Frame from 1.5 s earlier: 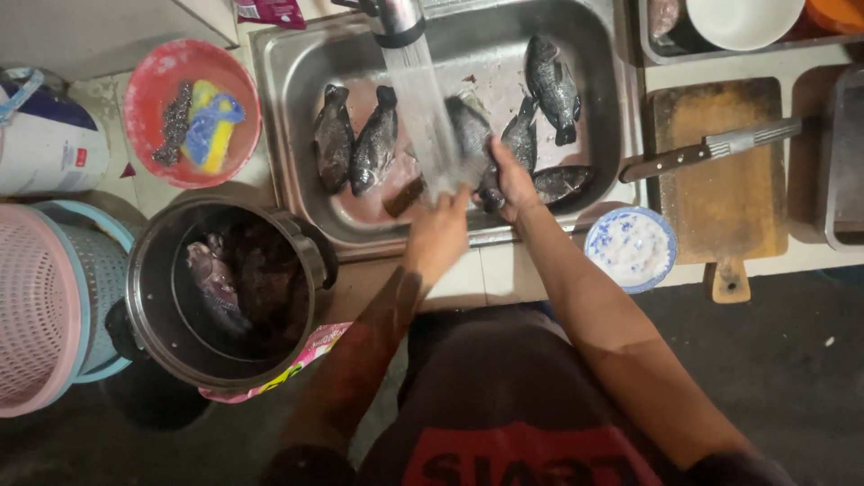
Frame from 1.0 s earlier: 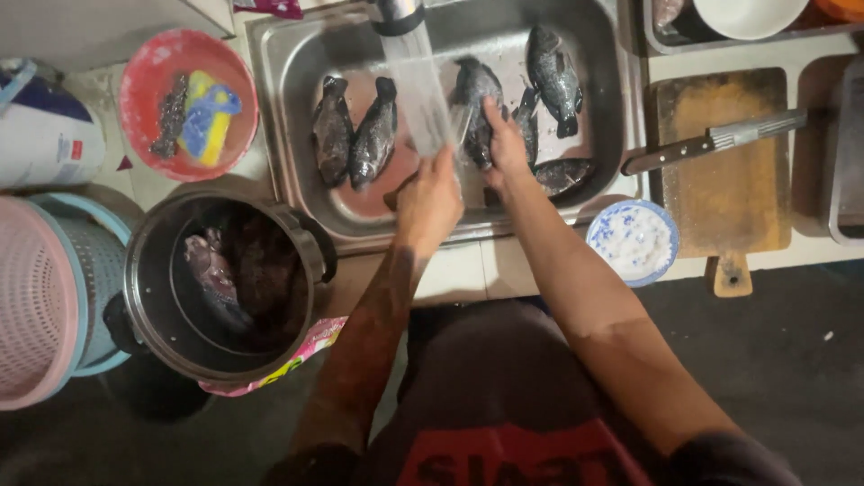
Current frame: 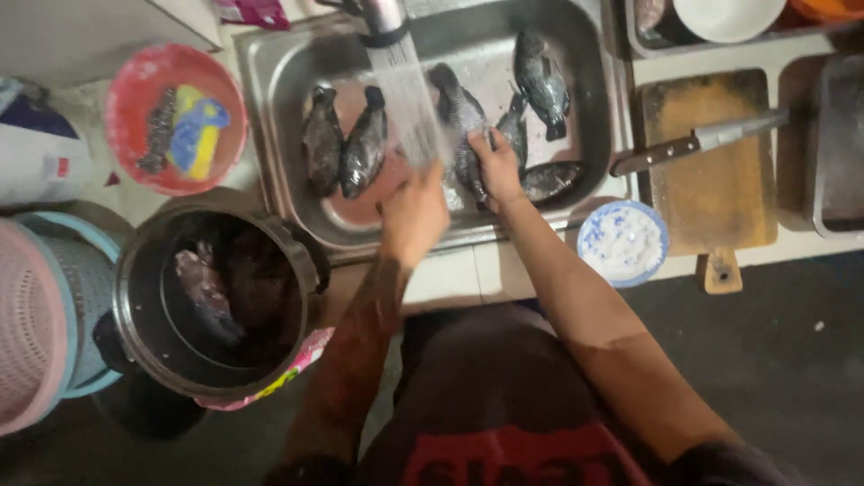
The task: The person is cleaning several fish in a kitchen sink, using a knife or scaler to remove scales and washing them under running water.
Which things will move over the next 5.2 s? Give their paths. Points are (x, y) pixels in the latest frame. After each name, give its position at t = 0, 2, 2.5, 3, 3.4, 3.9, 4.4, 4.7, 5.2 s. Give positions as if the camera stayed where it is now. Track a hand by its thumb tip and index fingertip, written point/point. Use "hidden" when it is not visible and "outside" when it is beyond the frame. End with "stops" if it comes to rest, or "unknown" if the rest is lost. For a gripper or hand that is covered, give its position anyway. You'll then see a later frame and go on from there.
dark whole tilapia fish: (463, 132) (465, 143) (462, 126) (463, 127) (454, 111) (422, 156) (449, 162) (451, 167) (461, 173)
wide-bladed cleaver with wooden handle: (440, 151) hidden hidden hidden hidden (457, 111) stops
left hand: (439, 198)/(440, 160) (450, 133)/(437, 135) (449, 141)/(450, 143) (438, 101)/(442, 107) (449, 144)/(429, 134) (428, 175)/(407, 163) (441, 144)/(425, 139) (441, 125)/(428, 126) (430, 137)/(429, 129)
right hand: (471, 132)/(476, 127) (457, 150)/(462, 130) (456, 134)/(463, 116) (460, 125)/(471, 124) (438, 125)/(430, 131) (421, 110)/(417, 121) (415, 159)/(420, 144) (443, 149)/(439, 124) (420, 164)/(424, 127)

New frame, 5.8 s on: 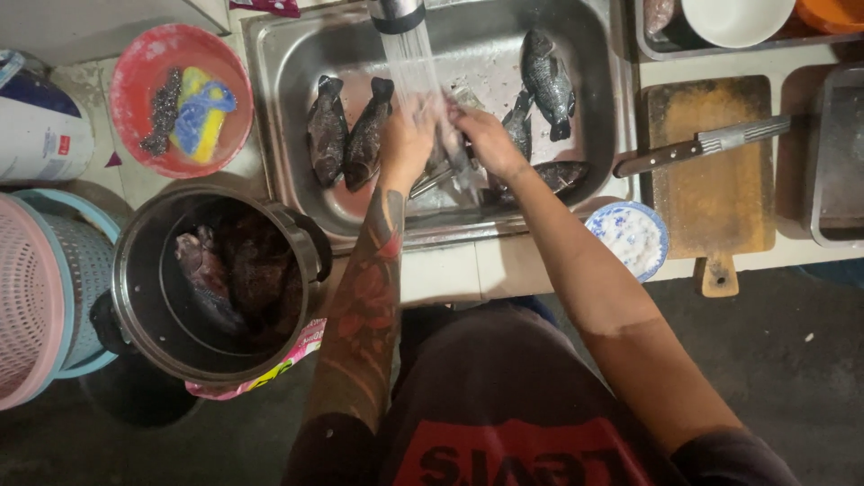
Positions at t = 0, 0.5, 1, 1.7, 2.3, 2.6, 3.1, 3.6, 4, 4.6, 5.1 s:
dark whole tilapia fish: (454, 146) (455, 152) (457, 146) (453, 135) (450, 121) (456, 112) (463, 96) (467, 99) (472, 104) (460, 130) (456, 144)
left hand: (438, 110)/(435, 108) (430, 118)/(432, 115) (444, 137)/(443, 99) (440, 110)/(428, 77) (428, 110)/(432, 99) (439, 110)/(428, 90) (438, 106)/(429, 92) (439, 131)/(442, 120) (451, 143)/(444, 106) (434, 121)/(434, 108) (438, 131)/(432, 100)
right hand: (446, 115)/(442, 117) (450, 129)/(436, 104) (444, 118)/(437, 92) (438, 101)/(435, 92) (449, 90)/(449, 78) (452, 83)/(452, 64) (459, 66)/(461, 46) (473, 64)/(471, 55) (478, 68)/(482, 56) (459, 107)/(455, 82) (444, 104)/(439, 101)

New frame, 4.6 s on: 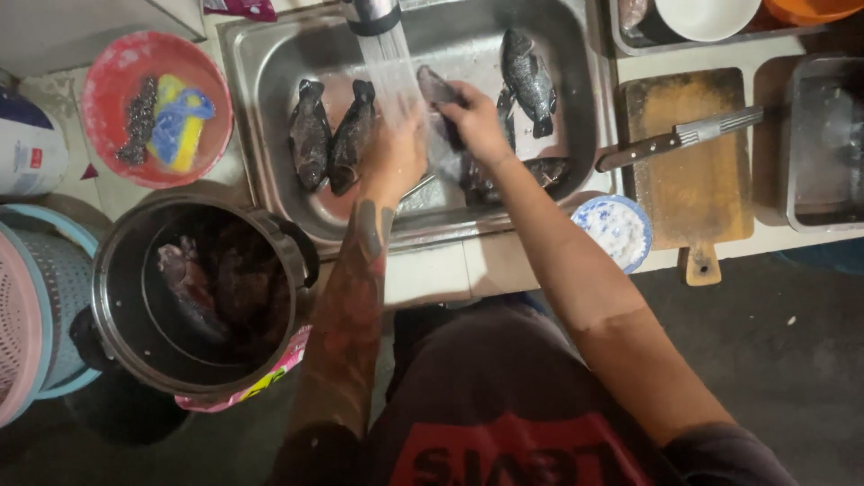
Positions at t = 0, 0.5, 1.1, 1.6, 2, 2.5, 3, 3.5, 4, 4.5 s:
dark whole tilapia fish: (443, 132) (439, 147) (435, 136) (438, 150) (443, 152) (448, 126) (450, 141) (449, 135) (430, 146) (426, 133)
left hand: (416, 124)/(415, 111) (421, 134)/(413, 104) (410, 119)/(409, 97) (428, 145)/(418, 106) (430, 140)/(413, 148) (414, 131)/(419, 144) (432, 131)/(427, 106) (408, 125)/(411, 118) (406, 108)/(388, 92) (415, 98)/(409, 93)
right hand: (440, 110)/(436, 86) (426, 107)/(420, 104) (426, 111)/(425, 98) (423, 116)/(419, 109) (413, 109)/(419, 120) (447, 92)/(436, 97) (433, 98)/(428, 114) (456, 91)/(429, 106) (444, 89)/(412, 102) (406, 94)/(414, 99)

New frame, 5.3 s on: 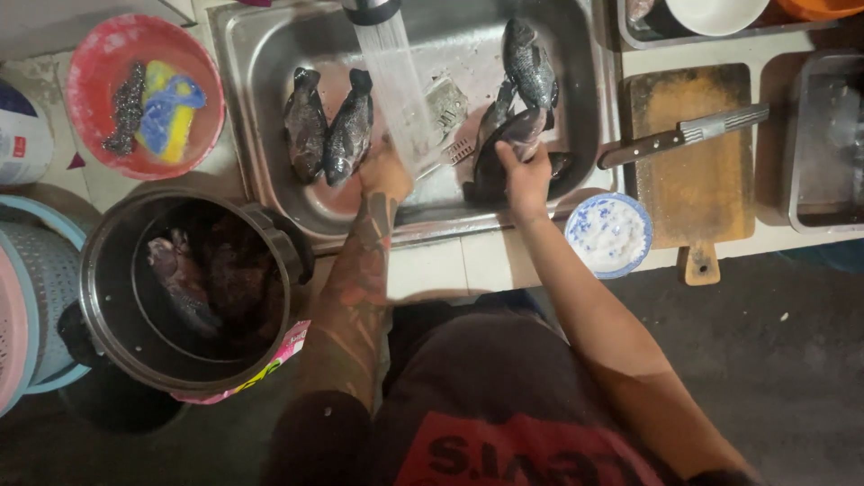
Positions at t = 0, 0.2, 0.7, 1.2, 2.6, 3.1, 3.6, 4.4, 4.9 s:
dark whole tilapia fish: (508, 146) (503, 149) (501, 149) (503, 148) (480, 144) (495, 123) (496, 123) (511, 105) (510, 120)
wide-bladed cleaver with wooden handle: (435, 116) (433, 118) (434, 113) (407, 129) (459, 108) (493, 102) (490, 107) (468, 151) (489, 107)
left hand: (403, 169)/(387, 141) (403, 180)/(387, 144) (398, 168)/(387, 144) (383, 154)/(374, 150) (447, 172)/(431, 158) (466, 170)/(450, 154) (461, 180)/(448, 171) (436, 217)/(422, 207) (459, 182)/(447, 172)
right hand: (494, 141)/(513, 137) (489, 148)/(505, 144) (487, 150)/(506, 144) (491, 148)/(504, 139) (481, 137)/(490, 132) (487, 123)/(496, 111) (491, 122)/(499, 110) (535, 78)/(504, 86) (530, 73)/(488, 72)

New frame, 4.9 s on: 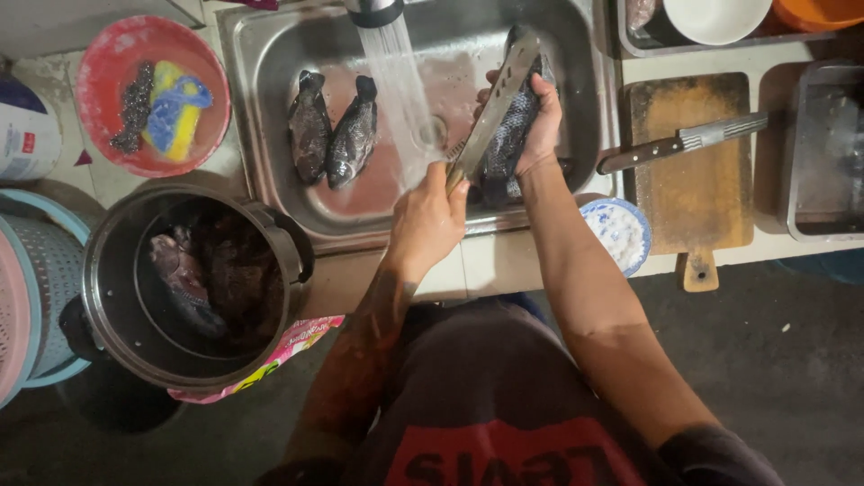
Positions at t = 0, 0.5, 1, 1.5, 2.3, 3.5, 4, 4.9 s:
dark whole tilapia fish: (512, 124) (514, 115) (513, 106) (524, 125) (501, 141) (476, 167) (496, 160) (493, 153)
wide-bladed cleaver with wooden handle: (491, 111) (496, 102) (448, 138) (428, 124) (411, 118) stops
left hand: (460, 184)/(449, 175) (466, 178)/(454, 167) (420, 204)/(410, 198) (388, 169)/(389, 147) (320, 58)/(328, 45) (628, 248)/(621, 247) (639, 240)/(628, 248) (485, 98)/(474, 113)
right hand: (532, 78)/(491, 77) (538, 74)/(495, 64) (538, 62)/(501, 69) (555, 88)/(530, 86) (501, 141)/(514, 130) (470, 177)/(487, 158) (492, 167)/(510, 146) (503, 104)/(487, 133)

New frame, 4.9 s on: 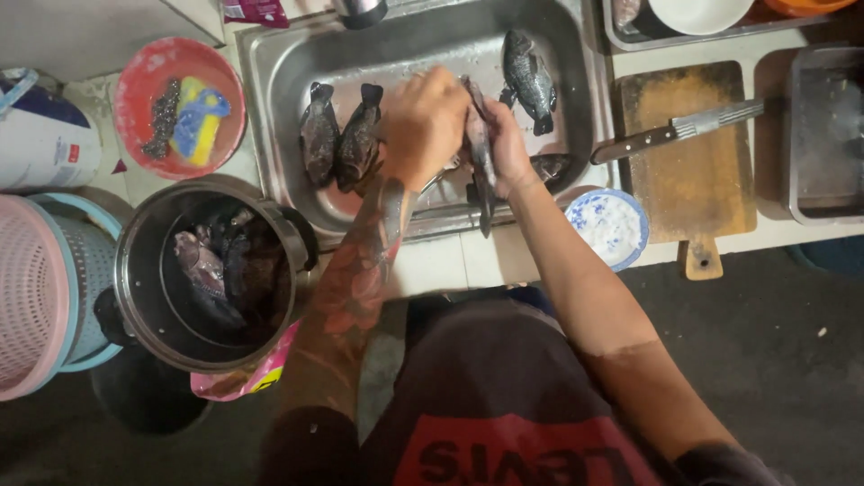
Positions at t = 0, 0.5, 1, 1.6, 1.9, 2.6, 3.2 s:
dark whole tilapia fish: (479, 146) (484, 136) (527, 114) (659, 108) (638, 103) (533, 138) (513, 121)
left hand: (467, 93)/(457, 106) (477, 143)/(471, 145) (513, 142)/(522, 127) (601, 230)/(602, 230) (604, 243)/(614, 242) (520, 99)/(526, 106) (488, 166)/(492, 164)
right hand: (487, 98)/(472, 126) (496, 96)/(488, 109) (543, 79)/(512, 84) (720, 52)/(668, 67) (693, 52)/(643, 61) (573, 78)/(535, 89) (541, 76)/(521, 85)

